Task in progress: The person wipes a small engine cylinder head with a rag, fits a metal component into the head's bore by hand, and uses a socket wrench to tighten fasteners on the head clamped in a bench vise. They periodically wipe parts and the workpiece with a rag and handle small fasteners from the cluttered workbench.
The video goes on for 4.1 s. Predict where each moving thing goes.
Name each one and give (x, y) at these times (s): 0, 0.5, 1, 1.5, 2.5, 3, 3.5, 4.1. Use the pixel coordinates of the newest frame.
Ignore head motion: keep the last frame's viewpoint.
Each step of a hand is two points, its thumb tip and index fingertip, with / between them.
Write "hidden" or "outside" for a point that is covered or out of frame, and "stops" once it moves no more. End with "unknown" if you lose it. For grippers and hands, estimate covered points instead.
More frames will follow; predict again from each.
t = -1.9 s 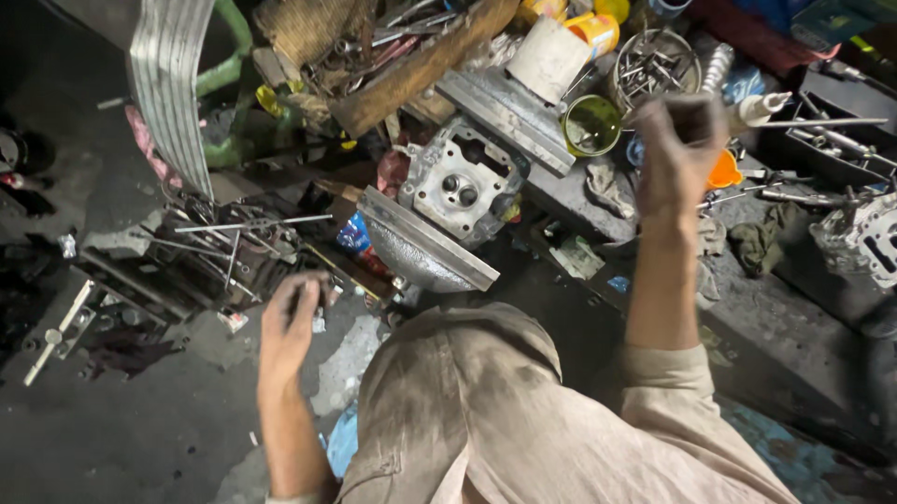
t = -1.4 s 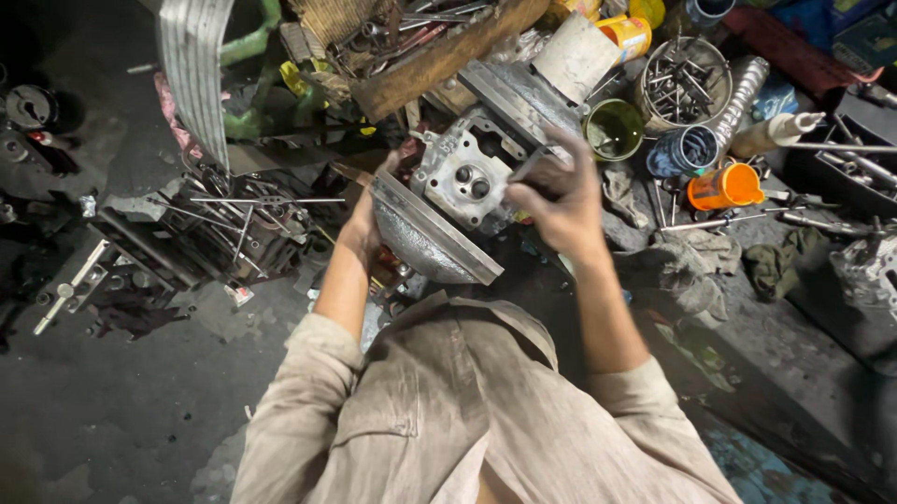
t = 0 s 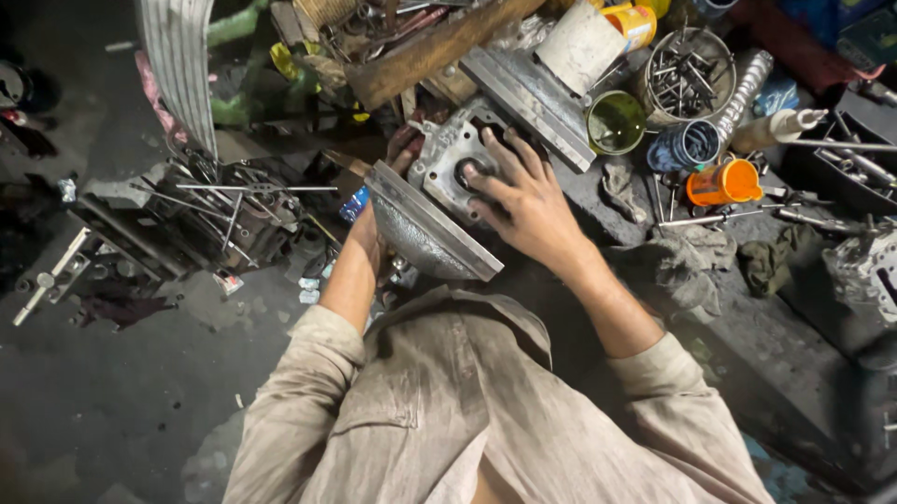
left hand: (414, 151)/(418, 115) (414, 147)/(416, 117) (414, 151)/(414, 116) (413, 155)/(414, 131) (407, 146)/(417, 123) (402, 147)/(417, 126) (403, 142)/(422, 124) (408, 134)/(432, 120)
right hand: (471, 204)/(465, 173) (473, 204)/(469, 181) (475, 212)/(470, 183) (476, 215)/(469, 179) (466, 218)/(466, 175) (466, 222)/(464, 175) (463, 210)/(465, 173) (456, 194)/(463, 177)

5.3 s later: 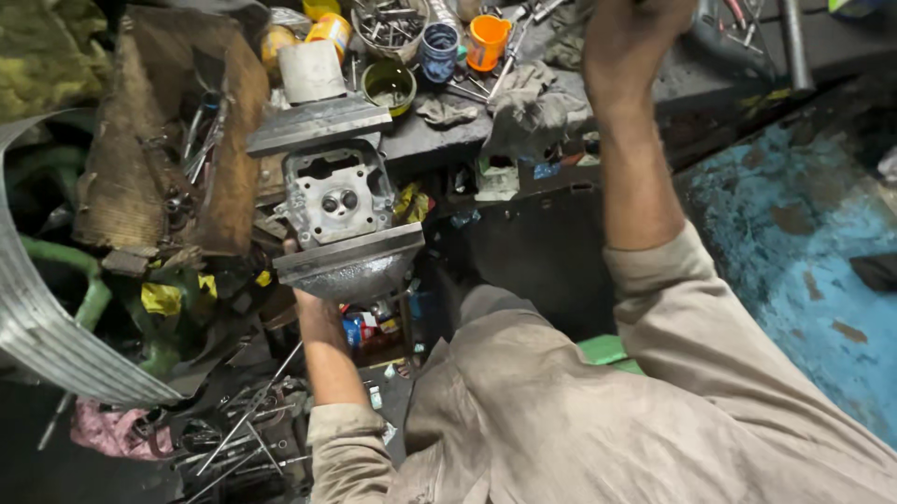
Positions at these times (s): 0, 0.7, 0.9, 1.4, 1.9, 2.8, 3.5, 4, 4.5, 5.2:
large grey rag: (533, 108) (533, 108) (533, 108) (520, 103) (529, 122) (569, 5) hidden hidden (560, 42) (560, 42)
steel engine valve: hidden (566, 173) (567, 156) (562, 102) (533, 85) hidden hidden hidden hidden hidden
left hand: (284, 222)/(312, 196) (448, 346)/(441, 352) (491, 243)/(468, 234) (507, 116)/(491, 118) (536, 119)/(518, 123) outside (508, 245)/(493, 247) (521, 220)/(517, 221) (544, 224)/(541, 223) (543, 233)/(538, 226)

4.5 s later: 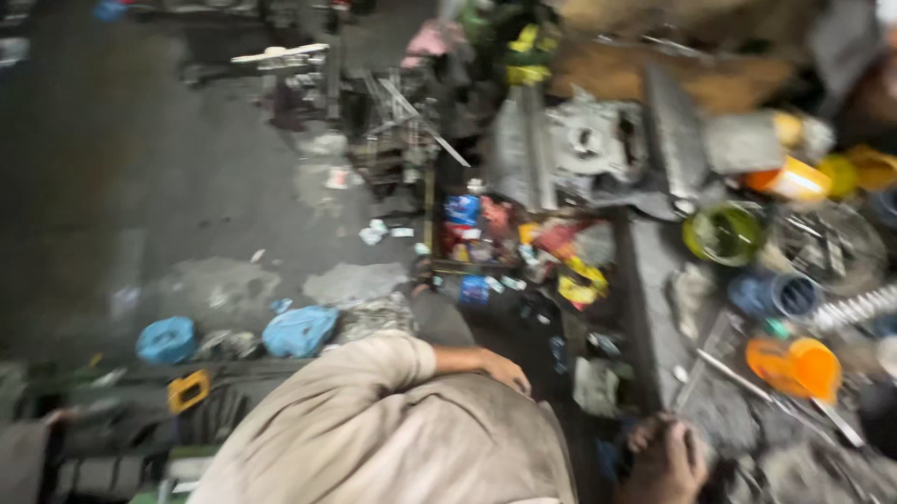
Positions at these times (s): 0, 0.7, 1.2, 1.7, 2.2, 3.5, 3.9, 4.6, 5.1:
white plastic squeeze bottle: (888, 365) (888, 365) (888, 365) (888, 365) (888, 365) (765, 256) (613, 237) (597, 226) (682, 221)
steel engine valve: hidden hidden hidden hidden (595, 398) (528, 319) (484, 287) (440, 220) (471, 162)
left hand: (533, 413)/(537, 415) (525, 414)/(534, 412) (531, 406)/(540, 403) (536, 403)/(545, 399) (586, 391)/(600, 387) (523, 317)/(529, 319) (486, 287)/(489, 289) (434, 217)/(446, 218) (490, 162)/(497, 143)
right hand: (683, 414)/(671, 412) (675, 447)/(657, 440) (680, 442)/(662, 435) (678, 422)/(659, 417) (603, 413)/(596, 408) (796, 281)/(852, 256) (598, 231)/(660, 222) (572, 232)/(640, 224) (656, 223)/(742, 224)

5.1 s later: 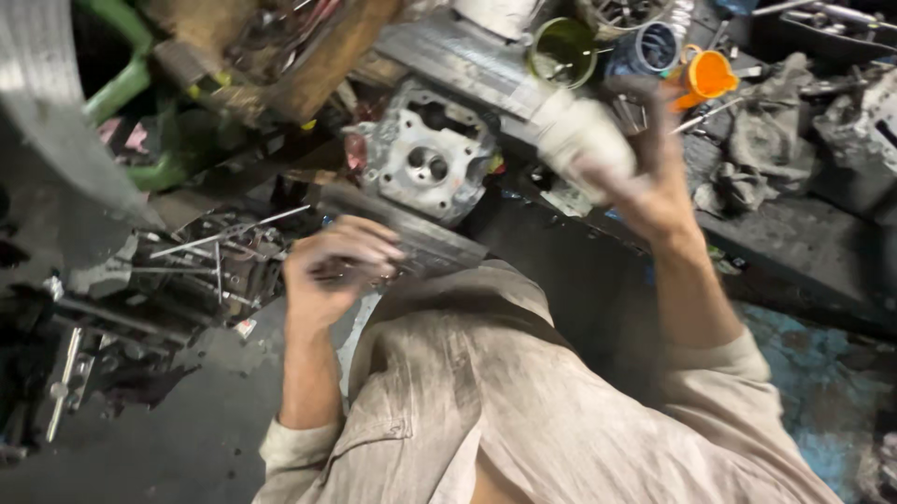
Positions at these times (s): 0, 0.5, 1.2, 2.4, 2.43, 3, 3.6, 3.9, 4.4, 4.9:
white plastic squeeze bottle: (582, 140) (642, 80) (715, 7) stops
steel engine valve: (363, 278) (311, 212) (327, 215) (363, 241) (366, 241) (374, 234) (364, 231) (368, 231) (367, 235) (359, 231)
left hand: (387, 272)/(374, 261) (313, 214)/(281, 213) (335, 217)/(312, 211) (377, 242)/(361, 231) (377, 242)/(362, 231) (380, 240)/(366, 229) (369, 236)/(353, 225) (371, 237)/(358, 225) (366, 242)/(352, 228) (362, 238)/(349, 225)

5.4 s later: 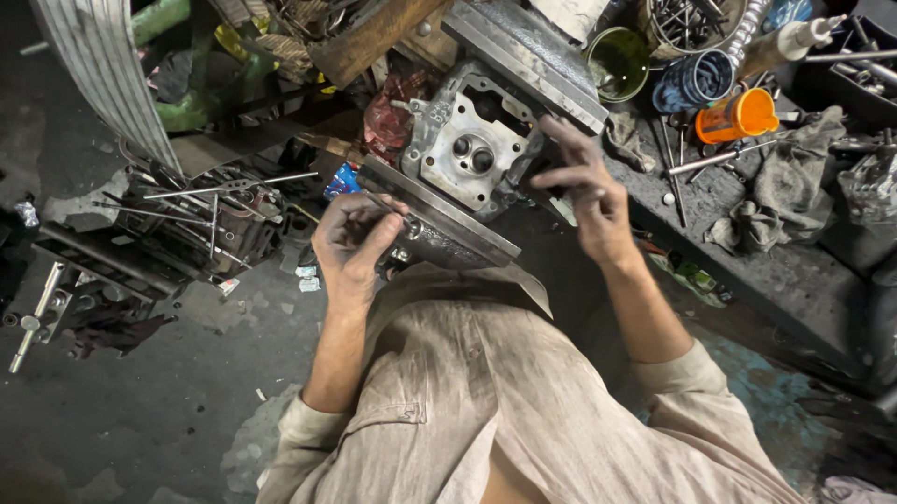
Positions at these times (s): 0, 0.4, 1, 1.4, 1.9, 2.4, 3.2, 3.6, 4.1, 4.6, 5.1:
steel engine valve: (391, 210) (389, 214) (384, 213) (387, 213) (394, 216) (390, 220) (398, 216) (394, 220) (394, 211) (402, 232) (427, 243)
left hand: (394, 219)/(382, 203) (387, 220)/(372, 208) (377, 217)/(363, 210) (383, 217)/(372, 205) (389, 220)/(380, 210) (386, 223)/(376, 213) (397, 223)/(388, 212) (392, 226)/(382, 214) (404, 220)/(386, 192) (409, 237)/(393, 227) (438, 248)/(422, 239)
right hand: (575, 189)/(531, 179) (510, 210)/(496, 163) (532, 198)/(512, 159) (610, 172)/(544, 186) (514, 210)/(501, 162) (536, 190)/(519, 152) (530, 201)/(515, 147) (532, 215)/(515, 170) (529, 210)/(505, 172) (530, 205)/(510, 174) (639, 186)/(536, 160)

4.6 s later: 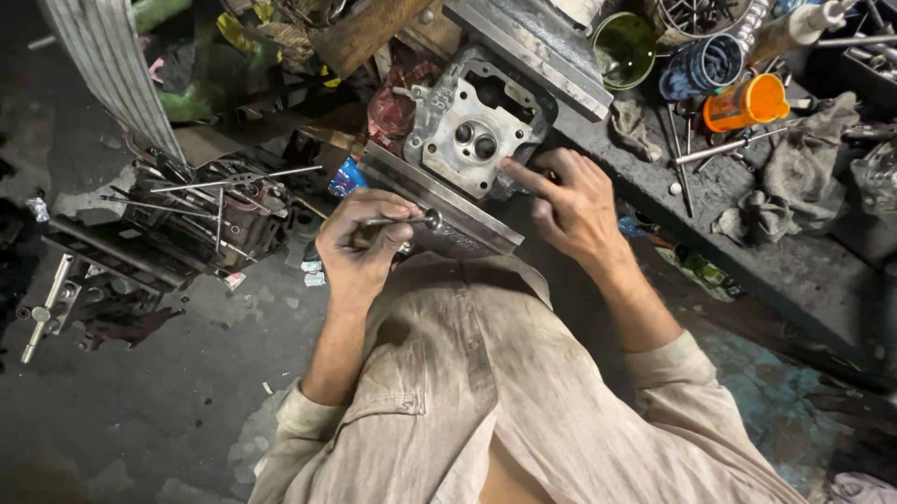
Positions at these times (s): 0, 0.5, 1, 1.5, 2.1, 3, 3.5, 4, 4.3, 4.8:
steel engine valve: (406, 220) (432, 229) (513, 242) (508, 238) (499, 235) (509, 236) stops
left hand: (413, 226)/(397, 216) (443, 235)/(427, 225) (488, 250)/(512, 250) (473, 253)/(499, 263) (481, 242)/(483, 261) (496, 232)/(485, 241) (502, 230)/(496, 239) (507, 238)/(510, 245) (497, 228)/(507, 238) (507, 226)/(479, 232)
right hand: (536, 193)/(516, 163) (647, 173)/(542, 146) (618, 230)/(532, 197) (577, 262)/(536, 179) (522, 233)/(516, 186) (596, 260)/(548, 209) (584, 263)/(538, 202) (576, 252)/(534, 196) (579, 253)/(536, 205) (585, 255)/(538, 206)

